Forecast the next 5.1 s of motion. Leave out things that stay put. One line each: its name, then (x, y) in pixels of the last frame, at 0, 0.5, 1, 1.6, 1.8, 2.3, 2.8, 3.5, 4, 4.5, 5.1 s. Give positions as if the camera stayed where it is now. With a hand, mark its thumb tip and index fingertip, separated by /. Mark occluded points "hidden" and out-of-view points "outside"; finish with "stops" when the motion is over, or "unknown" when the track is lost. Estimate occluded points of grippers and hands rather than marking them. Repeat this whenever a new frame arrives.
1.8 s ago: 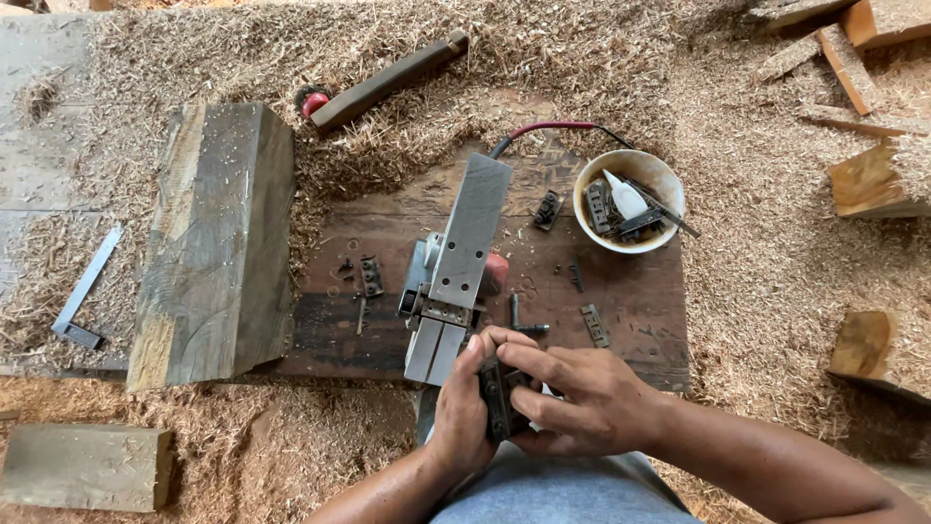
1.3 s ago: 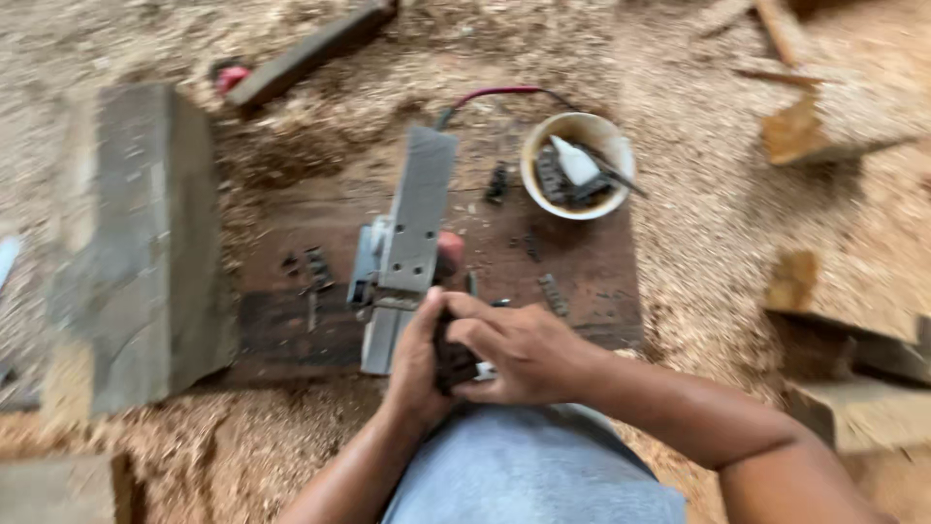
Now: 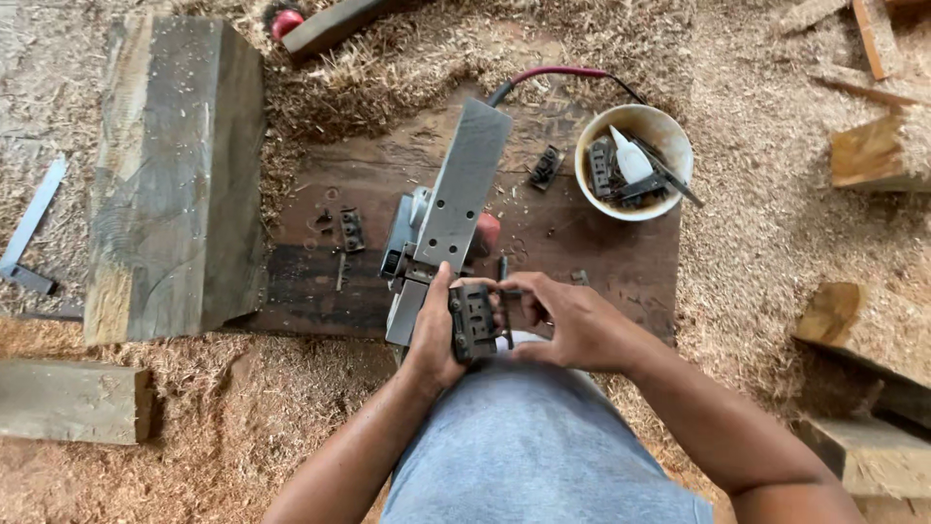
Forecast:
dark slotted planer blade holder assembly: (473, 322) (477, 333) (481, 332) (482, 331) (481, 331) (463, 323) (464, 327) (483, 331) (485, 340) stops
left hand: (439, 268)/(486, 285) (447, 274)/(489, 293) (455, 276)/(493, 296) (459, 278)/(494, 297) (461, 277)/(496, 299) (447, 274)/(478, 291) (444, 275)/(478, 299) (463, 277)/(497, 301) (471, 289)/(501, 308) stops
right hand: (518, 359)/(511, 282) (500, 374)/(494, 294) (503, 375)/(497, 296) (501, 372)/(495, 296) (499, 371)/(492, 293) (533, 289)/(533, 262) (554, 233)/(556, 228) (522, 331)/(522, 321) (500, 339)/(502, 326) (503, 338)/(504, 328) (501, 332)/(522, 329)

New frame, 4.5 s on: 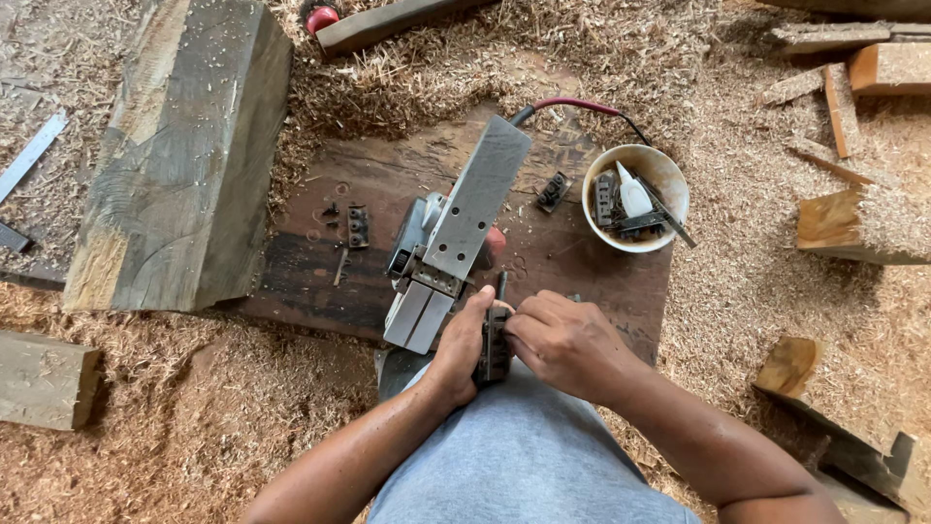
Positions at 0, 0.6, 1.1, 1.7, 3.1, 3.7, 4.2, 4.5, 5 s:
left hand: (485, 290)/(509, 313) (482, 289)/(509, 312) (483, 290)/(512, 312) (504, 300)/(520, 313) (463, 285)/(500, 309) (460, 280)/(499, 306) (468, 277)/(503, 301) stops
right hand: (512, 341)/(514, 331) (512, 335)/(532, 334) (512, 337)/(529, 333) (521, 343)/(525, 330) (538, 352)/(541, 273) (554, 252)/(560, 247) (515, 354)/(506, 342) stops

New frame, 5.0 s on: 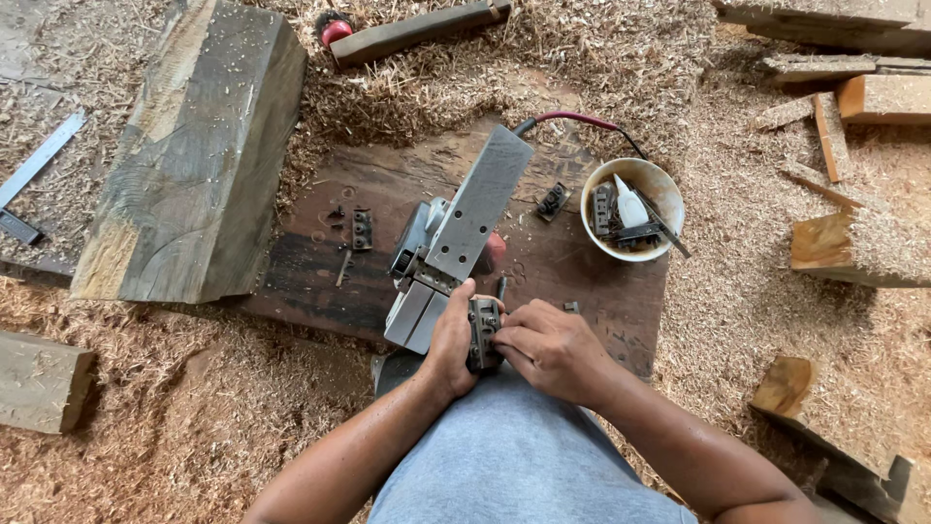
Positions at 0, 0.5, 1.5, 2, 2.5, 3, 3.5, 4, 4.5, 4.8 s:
dark slotted planer blade holder assembly: (484, 335) (483, 336) (483, 337) (483, 339) (482, 341) (486, 341) (485, 336) (489, 345) (489, 349) (492, 372)
left hand: (464, 283)/(497, 306) (462, 283)/(494, 307) (466, 286)/(495, 307) (469, 286)/(497, 308) (467, 285)/(497, 309) (476, 287)/(496, 309) (466, 283)/(497, 307) (463, 283)/(502, 307) (467, 289)/(501, 312) (468, 307)/(499, 327)
right hand: (504, 353)/(499, 338) (500, 353)/(501, 344) (492, 347)/(504, 340) (502, 356)/(504, 343) (495, 354)/(505, 344) (495, 332)/(504, 325) (494, 357)/(510, 322) (500, 383)/(506, 342) (501, 387)/(510, 348) (498, 406)/(516, 363)

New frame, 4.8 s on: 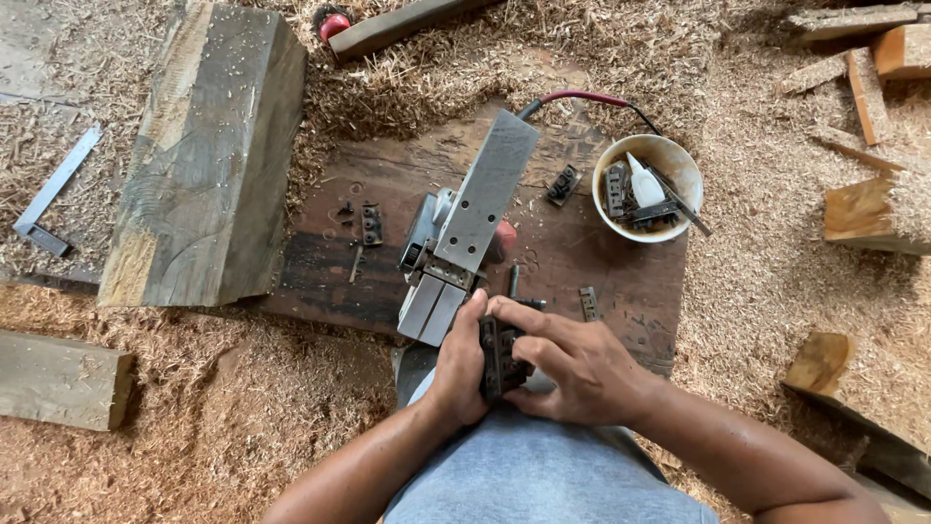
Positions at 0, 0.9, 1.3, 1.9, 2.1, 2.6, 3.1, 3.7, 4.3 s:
left hand: (475, 294)/(508, 312) (477, 300)/(511, 316) (450, 282)/(507, 316) (510, 321)/(524, 326) (511, 324)/(524, 327) (516, 327)/(532, 326) (518, 329)/(535, 327) (515, 326)/(528, 330) (476, 288)/(519, 332)
right hand: (510, 392)/(523, 349) (511, 397)/(525, 353) (568, 323)/(555, 308) (554, 393)/(551, 330) (535, 403)/(538, 305) (535, 403)/(534, 310) (538, 400)/(532, 313) (544, 409)/(538, 308) (561, 393)/(555, 325)

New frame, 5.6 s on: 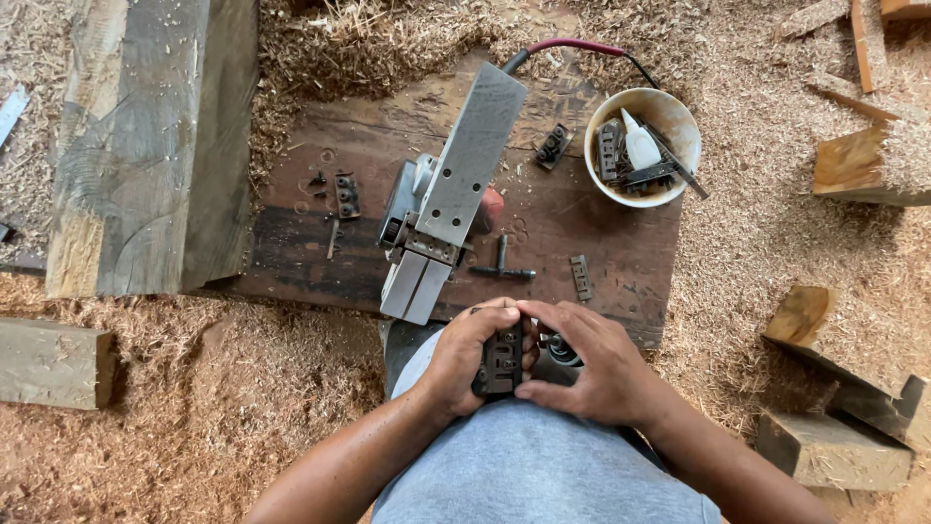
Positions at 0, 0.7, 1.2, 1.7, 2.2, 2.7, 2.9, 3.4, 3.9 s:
dark slotted planer blade holder assembly: (499, 358) (502, 359) (500, 357) (493, 347) (502, 357) (508, 359) (514, 373) (507, 368) (517, 352)
stubby black and green screwdriver: (560, 349) (563, 351) (560, 350) (578, 354) (568, 375) (568, 361) (555, 380) (550, 375) (553, 353)
left hand: (509, 313)/(522, 318) (509, 313)/(526, 317) (509, 311)/(525, 316) (467, 274)/(512, 321) (476, 278)/(525, 332) (492, 286)/(532, 338) (505, 296)/(538, 352) (508, 305)/(533, 359) (517, 290)/(540, 338)
right hand: (521, 398)/(529, 302) (524, 396)/(528, 308) (523, 393)/(526, 304) (562, 383)/(550, 332) (551, 398)/(544, 357) (548, 399)/(534, 369) (549, 408)/(538, 381) (544, 397)/(531, 377) (551, 376)/(539, 358)

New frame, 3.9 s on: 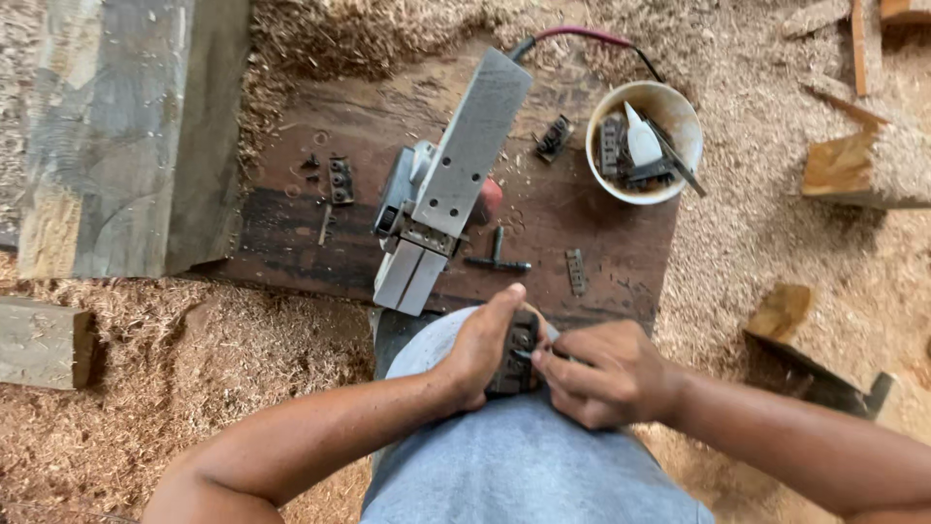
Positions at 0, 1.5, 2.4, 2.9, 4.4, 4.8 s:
dark slotted planer blade holder assembly: (515, 354) (503, 330) (506, 330) (504, 338) (501, 366) (506, 355)
stubby black and green screwdriver: (553, 357) (525, 350) (529, 326) (529, 325) (522, 371) (522, 370)
left hand: (516, 292)/(538, 340) (486, 267)/(514, 306) (486, 266)/(519, 300) (485, 263)/(519, 297) (505, 300)/(524, 350) (508, 305)/(527, 351)
right hand: (550, 379)/(539, 362) (518, 360)/(520, 337) (526, 331)/(525, 316) (517, 329)/(521, 312) (544, 401)/(535, 374) (544, 392)/(536, 366)

